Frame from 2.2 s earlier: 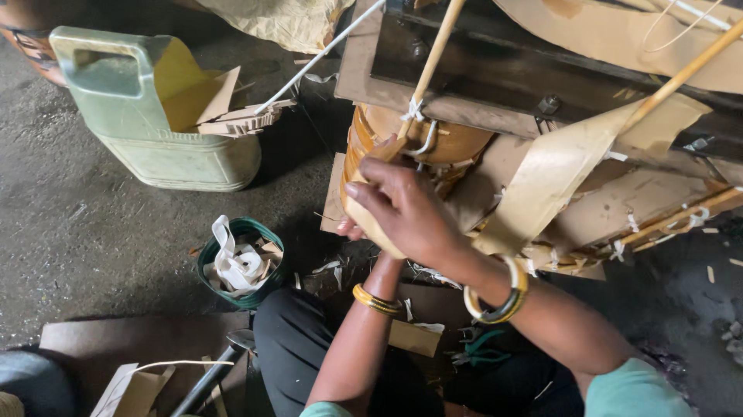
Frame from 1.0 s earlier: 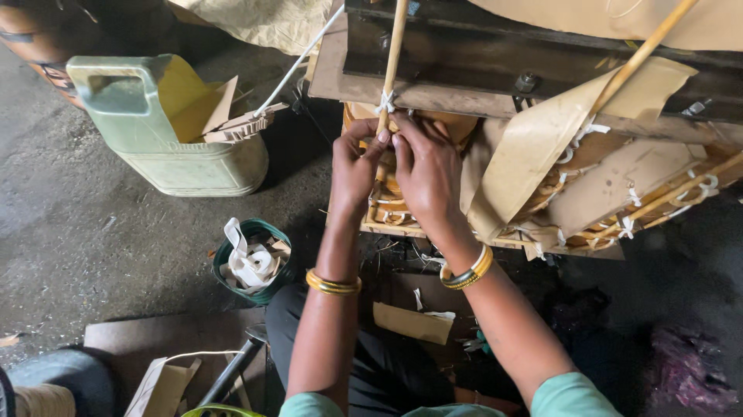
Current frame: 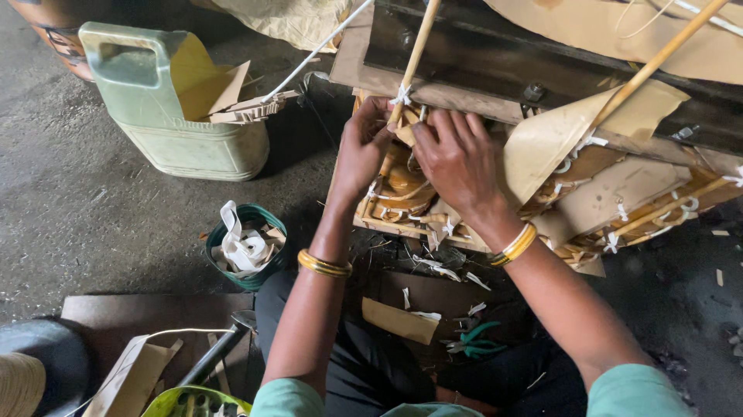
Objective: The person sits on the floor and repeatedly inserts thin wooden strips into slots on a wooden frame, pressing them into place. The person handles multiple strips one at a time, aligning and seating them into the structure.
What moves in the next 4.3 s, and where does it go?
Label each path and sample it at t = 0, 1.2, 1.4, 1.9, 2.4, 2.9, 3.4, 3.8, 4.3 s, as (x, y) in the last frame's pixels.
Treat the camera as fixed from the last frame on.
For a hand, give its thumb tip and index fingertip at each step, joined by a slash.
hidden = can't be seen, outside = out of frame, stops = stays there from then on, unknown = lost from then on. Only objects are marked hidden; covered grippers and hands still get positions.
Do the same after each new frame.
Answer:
tan paper strip: (404, 131) (333, 116) (337, 102) (371, 112) (404, 122) (414, 132) (423, 146) (358, 138) (349, 106)
left hand: (396, 128)/(399, 112) (370, 133)/(381, 133) (376, 129)/(380, 134) (385, 129)/(387, 120) (392, 120)/(382, 113) (396, 120)/(387, 112) (393, 126)/(387, 112) (385, 162)/(382, 156) (373, 119)/(372, 126)
right hand: (416, 145)/(418, 126) (365, 161)/(367, 149) (392, 128)/(407, 114) (401, 121)/(401, 109) (400, 138)/(411, 115) (407, 156)/(431, 137) (424, 156)/(428, 160) (345, 150)/(358, 139) (387, 151)/(386, 139)

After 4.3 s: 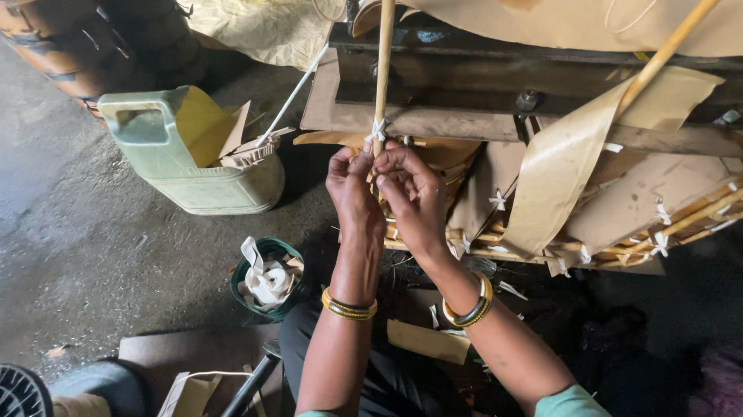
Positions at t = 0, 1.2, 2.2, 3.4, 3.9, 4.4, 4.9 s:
tan paper strip: (334, 139) (395, 150) (396, 152) (360, 156) (367, 154) (375, 151) (383, 148)
left hand: (364, 147)/(363, 154) (381, 155)/(387, 142) (388, 154)/(391, 137) (344, 157)/(353, 156) unknown
right hand: (380, 180)/(376, 168) (382, 166)/(401, 149) (393, 176)/(405, 155) (530, 338)/(528, 328) outside outside outside

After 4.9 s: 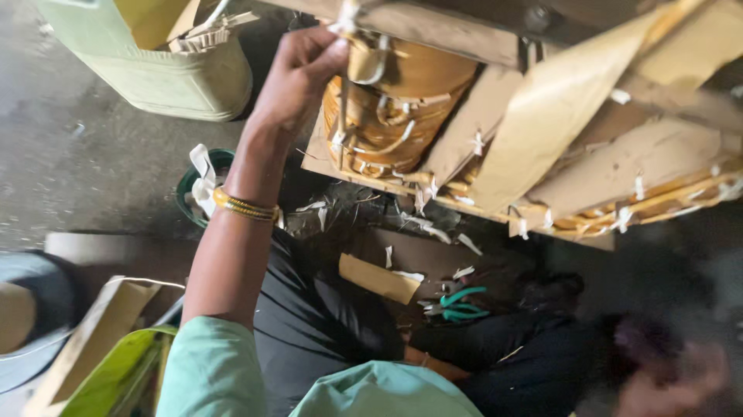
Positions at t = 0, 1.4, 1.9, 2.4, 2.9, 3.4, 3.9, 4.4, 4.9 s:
tan paper strip: (363, 60) hidden hidden hidden hidden (339, 44) (341, 50) stops
left hand: (343, 48)/(358, 55) (369, 65)/(367, 47) (375, 56)/(370, 49) (362, 40)/(371, 42) (357, 60)/(367, 52) (351, 44)/(370, 65) (349, 47)/(353, 82) (292, 70)/(301, 56) (333, 224)/(323, 209)
right hand: (677, 313)/(718, 311) (339, 55)/(335, 47) (307, 52)/(299, 46) (359, 50)/(348, 43) (345, 58)/(311, 29) (346, 73)/(365, 61) (328, 114)/(335, 90) (333, 122)/(344, 102) (282, 183)/(282, 150)

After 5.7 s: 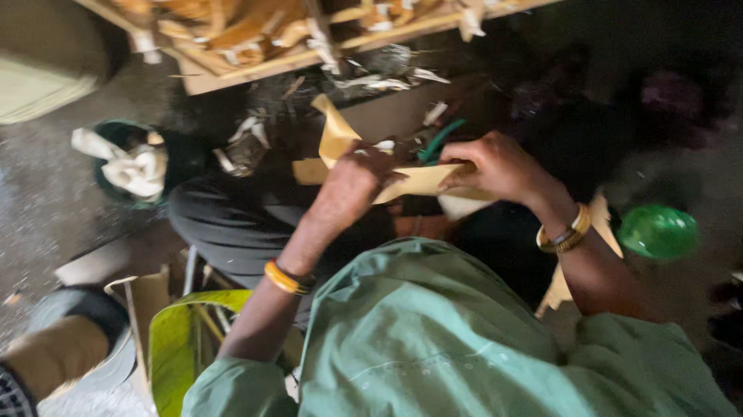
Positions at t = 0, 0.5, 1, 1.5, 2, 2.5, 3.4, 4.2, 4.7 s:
tan paper strip: (412, 180) (454, 183) (500, 170) (472, 170) (491, 179) (532, 165) (549, 178) (543, 191) (521, 183)
torn tan paper scrap: hidden hidden hidden (678, 100) (628, 127) stops
left hand: (398, 180)/(403, 159) (463, 177)/(471, 157) (502, 149)/(503, 148) (512, 131)/(528, 103) (520, 168)/(535, 141) (442, 157)/(439, 148) (448, 180)/(465, 170) (469, 190)/(480, 185) (416, 195)/(416, 189)
right hand: (447, 186)/(447, 166) (513, 169)/(508, 161) (590, 140)/(586, 138) (706, 92)/(726, 72) (584, 149)/(588, 144) (650, 170)/(649, 160) (680, 180)/(659, 182) (645, 164)/(643, 159) (636, 161)/(636, 154)

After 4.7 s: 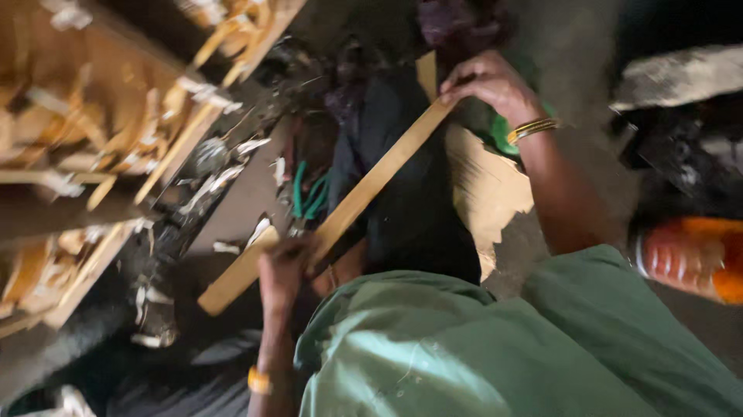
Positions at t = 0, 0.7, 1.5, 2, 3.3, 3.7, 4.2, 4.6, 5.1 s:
tan paper strip: (381, 174) (285, 233) (221, 286) (205, 278) outside (88, 158) (77, 142) outside outside
left hand: (310, 246)/(309, 239) (272, 312)/(280, 294) (136, 193)/(131, 168) (93, 192)/(66, 161) outside outside outside outside outside
right hand: (448, 91)/(445, 86) (527, 148)/(535, 124) (218, 199)/(175, 213) (151, 171)/(114, 155) outside outside outside outside outside

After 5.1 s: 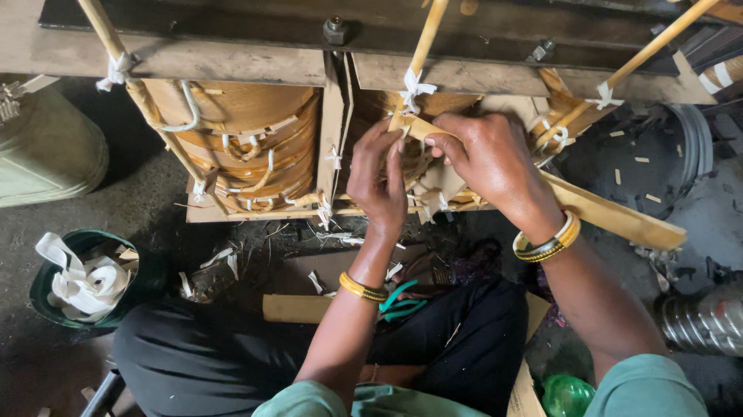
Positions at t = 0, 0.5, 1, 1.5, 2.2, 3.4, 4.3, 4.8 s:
tan paper strip: (557, 192) (425, 161) (487, 219) (308, 224) (339, 200) (346, 148) (454, 134) (455, 150)
left hand: (398, 140)/(394, 130) (397, 133)/(387, 121) (410, 159)/(398, 148) (384, 133)/(372, 125) (404, 131)/(389, 110) (398, 120)/(386, 114) (399, 122)/(389, 110) (399, 123)/(393, 113)
right hand: (431, 137)/(437, 137) (433, 178)/(448, 178) (349, 150)/(366, 148) (422, 131)/(426, 102) (408, 135)/(413, 104) (434, 135)/(434, 110) (460, 167)/(483, 139) (474, 185)/(472, 177)

